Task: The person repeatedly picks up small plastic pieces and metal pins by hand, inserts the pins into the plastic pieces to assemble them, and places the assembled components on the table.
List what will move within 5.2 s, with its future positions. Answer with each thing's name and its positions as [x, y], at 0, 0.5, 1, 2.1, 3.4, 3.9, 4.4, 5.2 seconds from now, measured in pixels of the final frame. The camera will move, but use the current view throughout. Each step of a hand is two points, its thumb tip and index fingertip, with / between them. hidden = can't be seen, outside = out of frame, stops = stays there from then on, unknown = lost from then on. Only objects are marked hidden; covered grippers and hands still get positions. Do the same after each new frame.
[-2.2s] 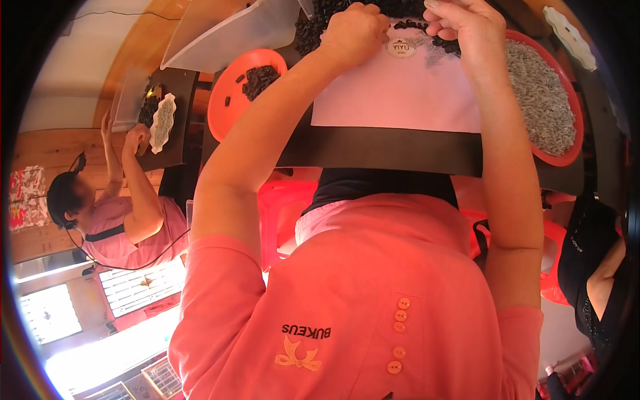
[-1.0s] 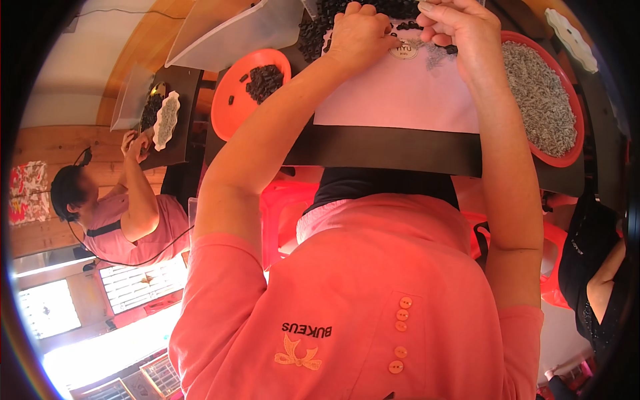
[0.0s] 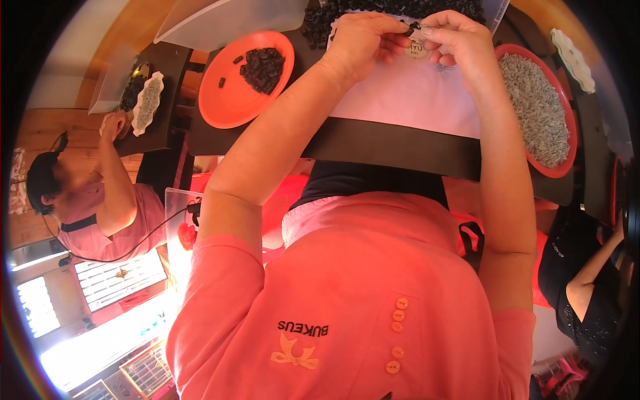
small black plastic piece: [412, 28] [416, 30] [417, 29] outside hidden outside outside [396, 11]
small black plastic piece: hidden hidden hidden hidden [401, 20] [377, 37] [387, 27] [405, 11]
left hand: [399, 23]/[402, 31] [411, 31]/[410, 35] [407, 29]/[410, 29] outside/[377, 5] outside outside outside/[370, 3] [389, 9]/[394, 13]
right hand: [426, 29]/[423, 26] [426, 30]/[422, 28] [426, 24]/[420, 29] [419, 20]/[417, 16] [413, 32]/[411, 27] [385, 44]/[385, 40] [371, 47]/[361, 36] [417, 12]/[405, 2]

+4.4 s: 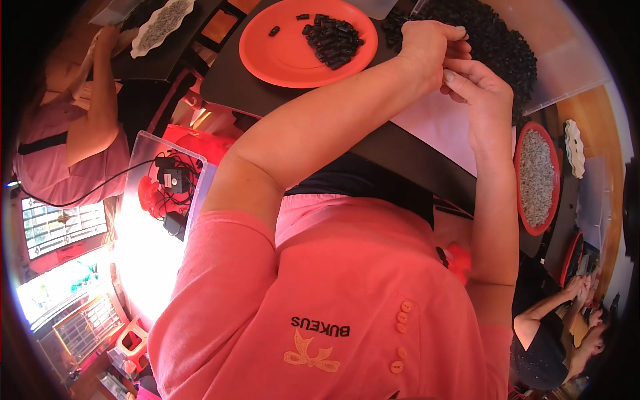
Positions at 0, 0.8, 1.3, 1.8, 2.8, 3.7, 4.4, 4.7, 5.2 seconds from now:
small black plastic piece: [466, 35] [477, 58] [482, 65] [484, 70] [482, 73] [479, 70] [427, 26] [343, 26] hidden
small black plastic piece: [463, 67] [487, 65] [488, 69] [486, 72] [483, 75] [480, 72] [429, 28] [344, 28] hidden
left hand: [458, 32]/[460, 39] [473, 54]/[473, 59] [474, 62]/[474, 69] [480, 67]/[473, 75] [478, 73]/[471, 74] [475, 66]/[471, 71] [421, 21]/[419, 27] [343, 23]/[342, 16] [465, 85]/[466, 75]
right hand: [446, 77]/[441, 62] [497, 72]/[491, 58] [494, 71]/[495, 62] [489, 74]/[489, 63] [491, 75]/[494, 63] [479, 76]/[481, 60] [502, 73]/[514, 54] [542, 90]/[544, 82] [534, 90]/[535, 84]

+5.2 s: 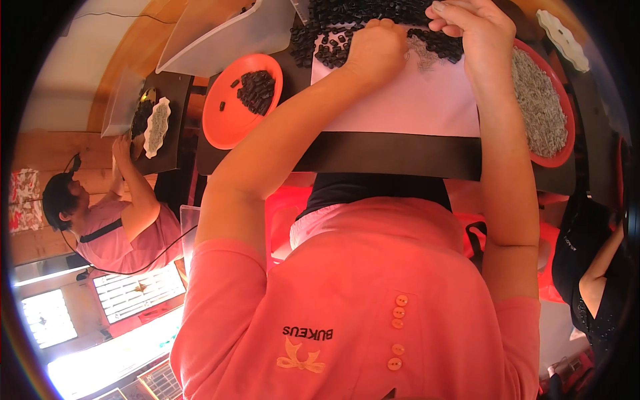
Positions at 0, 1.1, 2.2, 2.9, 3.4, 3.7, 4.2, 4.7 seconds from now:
small metal spring pin: hidden [403, 40] [388, 18] [386, 21] [403, 12] [403, 14] [394, 20] [396, 23]
small black plastic piece: hidden hidden hidden hidden hidden [367, 75] [376, 74] [385, 73]
left hand: [402, 48]/[397, 39] [393, 36]/[397, 31] [377, 17]/[387, 28] [375, 17]/[387, 28] [356, 66]/[359, 61] [361, 72]/[362, 65] [384, 75]/[376, 67] [382, 78]/[382, 67]
right hand: [440, 3]/outside [410, 31]/[408, 21] [394, 20]/[392, 17] [391, 20]/[388, 17] [411, 12]/[409, 11] [412, 10]/[409, 12] [400, 19]/[400, 20] [402, 21]/[402, 22]

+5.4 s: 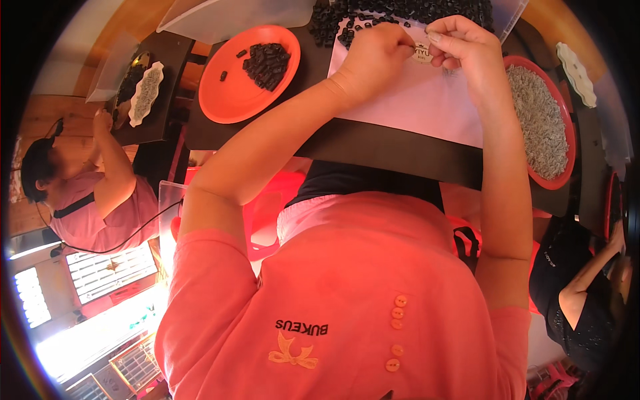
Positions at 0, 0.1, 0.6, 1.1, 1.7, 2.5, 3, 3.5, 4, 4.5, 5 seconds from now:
small black plastic piece: [414, 48] [417, 42] [415, 42] [413, 31] [376, 10] [379, 8] [378, 10] [374, 6] outside [412, 16] [417, 21]
small black plastic piece: hidden hidden hidden hidden hidden [430, 28] [412, 27] [397, 27] [415, 21] [434, 17] [425, 20]
left hand: [406, 53]/[405, 46] [412, 44]/[412, 43] [412, 46]/[413, 43] [408, 36]/[411, 36] [364, 7]/[372, 13] [367, 6]/[374, 15] [366, 9]/[374, 17] [365, 6]/[373, 12] outside/[379, 0] [401, 13]/[409, 20] [408, 18]/[413, 25]
right hand: [433, 33]/[429, 33] [429, 35]/[425, 34] [424, 37]/[419, 32] [417, 39]/[411, 24] [420, 29]/[416, 21] [434, 22]/[429, 18] [422, 32]/[417, 28] [402, 29]/[396, 21] [371, 48]/[363, 38] [441, 15]/[435, 4] [433, 19]/[428, 9]

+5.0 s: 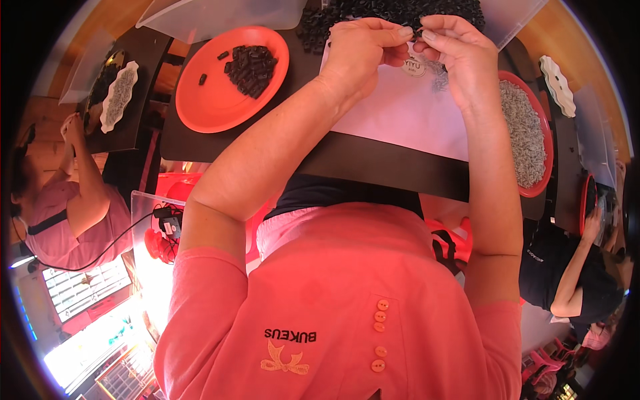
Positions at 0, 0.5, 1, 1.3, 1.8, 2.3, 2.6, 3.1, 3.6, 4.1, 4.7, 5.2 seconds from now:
small black plastic piece: [413, 33] [415, 36] [419, 42] [418, 45] [418, 46] [421, 45] [419, 43] [421, 45] [423, 49] [426, 50] [434, 55] [427, 56]
small black plastic piece: [420, 32] [420, 34] [422, 42] [421, 44] [420, 46] [423, 45] [421, 43] [423, 45] [426, 49] [428, 50] [437, 55] [429, 56]
left hand: [404, 29]/[407, 36] [408, 32]/[410, 39] [414, 43]/[414, 48] [416, 46]/[414, 52] [415, 50]/[410, 56] [418, 48]/[413, 52] [417, 48]/[412, 52] [418, 49]/[414, 54] [419, 51]/[413, 55] [422, 56]/[418, 60] [432, 60]/[427, 64] [421, 57]/[419, 64]
right hand: [429, 32]/[424, 21] [429, 33]/[427, 24] [433, 43]/[425, 25] [432, 42]/[424, 23] [430, 42]/[422, 27] [432, 45]/[426, 29] [428, 41]/[424, 24] [427, 41]/[419, 23] [432, 45]/[419, 28] [439, 47]/[427, 28] [448, 53]/[438, 37] [440, 61]/[431, 47]

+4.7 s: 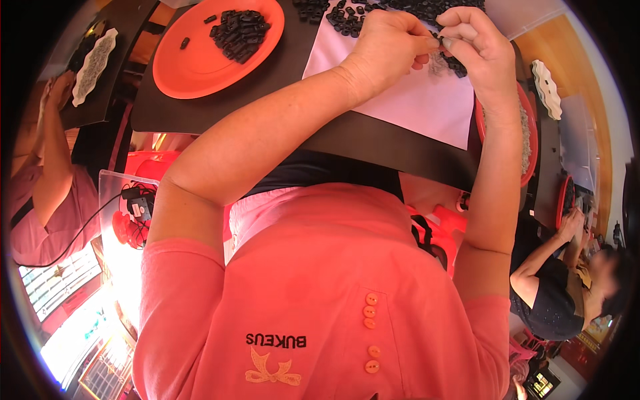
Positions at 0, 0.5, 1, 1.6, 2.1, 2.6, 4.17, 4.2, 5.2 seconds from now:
small black plastic piece: [440, 42] [432, 42] [433, 40] [435, 44] [433, 43] [425, 41] [433, 32] [433, 32] [437, 42]
small black plastic piece: [442, 42] [434, 42] [435, 40] [436, 46] [435, 44] [427, 41] [436, 33] [435, 33] [439, 43]
left hand: [437, 46]/[430, 49] [424, 42]/[422, 48] [423, 38]/[420, 45] [425, 43]/[422, 49] [424, 43]/[422, 50] [418, 40]/[413, 45] [426, 30]/[426, 38] [425, 29]/[424, 37] [427, 39]/[429, 47]
right hand: [455, 42]/[448, 25] [444, 48]/[438, 33] [446, 38]/[442, 27] [452, 47]/[446, 35] [445, 50]/[441, 33] [436, 42]/[424, 27] [434, 40]/[433, 8] [433, 39]/[433, 8] [434, 49]/[435, 19]

